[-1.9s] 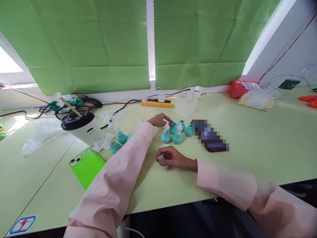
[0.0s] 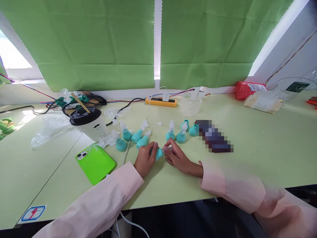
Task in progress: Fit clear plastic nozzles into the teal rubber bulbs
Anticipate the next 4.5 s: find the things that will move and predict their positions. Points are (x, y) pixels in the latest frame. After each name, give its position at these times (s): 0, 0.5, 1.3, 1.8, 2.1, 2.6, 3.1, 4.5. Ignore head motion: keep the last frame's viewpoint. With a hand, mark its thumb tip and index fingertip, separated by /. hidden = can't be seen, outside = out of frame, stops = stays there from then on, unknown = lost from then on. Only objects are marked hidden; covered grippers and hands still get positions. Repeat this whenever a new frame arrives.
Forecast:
teal rubber bulb: (158, 154) (164, 159) (162, 160) (164, 165) (164, 164) (164, 148) (175, 159) (174, 157)
clear plastic nozzle: (166, 151) (171, 157) (174, 156) (175, 159) (174, 159) (176, 141) (175, 148) (164, 152)
white nozzle tip: (160, 123) (160, 123) (160, 123) (160, 123) (160, 123) (160, 123) hidden (156, 150)
left hand: (158, 145)/(159, 153) (163, 154)/(162, 162) (169, 163)/(169, 155) (174, 168)/(175, 156) (172, 166)/(173, 155) (170, 156)/(166, 132) (160, 126)/(163, 127) (161, 150)/(160, 148)
right hand: (164, 148)/(167, 151) (163, 146)/(165, 152) (166, 140)/(168, 152) (167, 139)/(167, 153) (168, 141)/(167, 153) (169, 141)/(167, 145) (168, 154)/(171, 156) (167, 158)/(162, 150)

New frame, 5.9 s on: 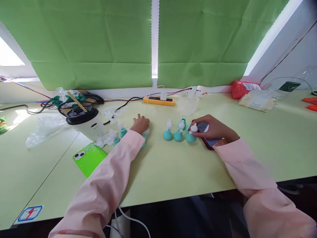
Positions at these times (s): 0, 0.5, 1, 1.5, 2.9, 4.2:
teal bulb with nozzle: (167, 134) (167, 134) (168, 133) (171, 127) stops
teal bulb with nozzle: (143, 141) (143, 141) (143, 141) (143, 141) (147, 154) (148, 140)
teal bulb with nozzle: (134, 134) (134, 134) (134, 134) (134, 134) (149, 124) (145, 124)
left hand: (148, 125)/(149, 123) (153, 122)/(152, 123) (166, 127)/(172, 126) (148, 115)/(147, 118) (147, 126)/(147, 118) (157, 150)/(162, 148)

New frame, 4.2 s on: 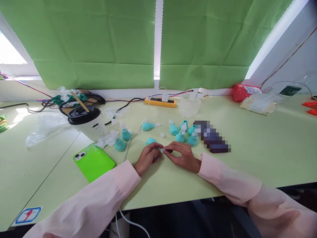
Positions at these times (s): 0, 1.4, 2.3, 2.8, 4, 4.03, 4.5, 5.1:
clear plastic nozzle: (161, 150) (158, 158) (158, 158) (160, 161) (159, 153) stops
left hand: (159, 153)/(164, 150) (160, 148)/(159, 152) (160, 149)/(157, 151) (159, 153)/(158, 154) (160, 149)/(159, 150) (160, 149)/(159, 150) (164, 154)/(160, 151) (165, 162)/(161, 155)
right hand: (166, 153)/(164, 152) (162, 162)/(160, 159) (163, 161)/(159, 160) (164, 162)/(161, 161) (166, 157)/(160, 150) (165, 157)/(160, 150) (164, 158)/(161, 151) (165, 158)/(163, 151)

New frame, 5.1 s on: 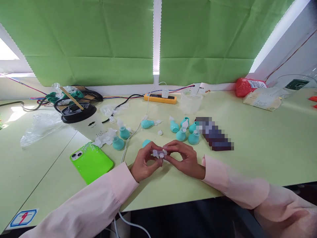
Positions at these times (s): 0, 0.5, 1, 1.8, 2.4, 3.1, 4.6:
teal rubber bulb: (193, 128) (193, 128) (193, 128) (193, 128) (195, 125) (174, 149) (167, 160)
clear plastic nozzle: (158, 154) (159, 156) (151, 150) (150, 145) (154, 146) (153, 145) (155, 160)
left hand: (166, 161)/(161, 154) (165, 163)/(161, 156) (157, 149)/(154, 148) (158, 145)/(153, 144) (161, 150)/(158, 143) (154, 144)/(155, 154) (155, 151)/(149, 167)
right hand: (166, 157)/(164, 150) (166, 159)/(164, 153) (167, 156)/(167, 141) unknown

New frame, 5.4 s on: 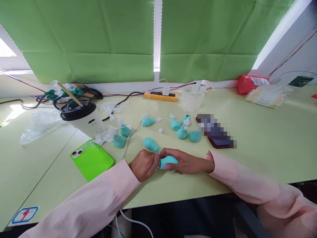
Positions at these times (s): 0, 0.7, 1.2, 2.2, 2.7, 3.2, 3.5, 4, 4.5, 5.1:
teal rubber bulb: (169, 163) (177, 165) (178, 157) (177, 155) (178, 154) (179, 161) (177, 160) (178, 167) (143, 139) (137, 135)
clear plastic nozzle: (158, 163) (164, 160) (168, 145) (167, 149) (169, 150) (168, 152) (168, 149) (170, 154) (136, 129) (134, 128)
white nozzle tip: (160, 130) (160, 130) (160, 129) (162, 146) (163, 147) (163, 148) (162, 143) (163, 148) (131, 121) (133, 123)
left hand: (161, 156)/(153, 170) (158, 129)/(159, 127) (163, 130)/(164, 122) (160, 145)/(159, 144) (161, 146)/(160, 148) (162, 147)/(159, 150) (163, 146)/(164, 145) (167, 154)/(174, 157) (139, 126)/(139, 122) (138, 128)/(135, 115)
right hand: (164, 168)/(160, 163) (173, 168)/(169, 160) (172, 145)/(167, 152) (168, 154)/(166, 151) (169, 155)/(168, 156) (169, 153)/(171, 161) (169, 152)/(167, 156) (170, 158)/(167, 161) (170, 150)/(167, 140) (164, 158)/(165, 154)

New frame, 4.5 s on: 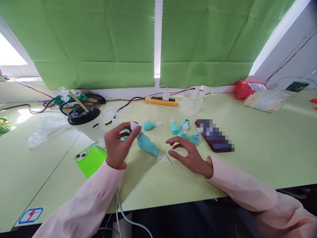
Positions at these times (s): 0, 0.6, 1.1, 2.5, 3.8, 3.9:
teal rubber bulb: (144, 142) (138, 139) hidden hidden hidden hidden
left hand: (141, 130)/(140, 127) (139, 132)/(137, 120) (142, 131)/(148, 123) (150, 130)/(152, 131) unknown
right hand: (170, 153)/(167, 144) (165, 161)/(166, 157) (167, 159)/(169, 158) (171, 168)/(174, 165) stops

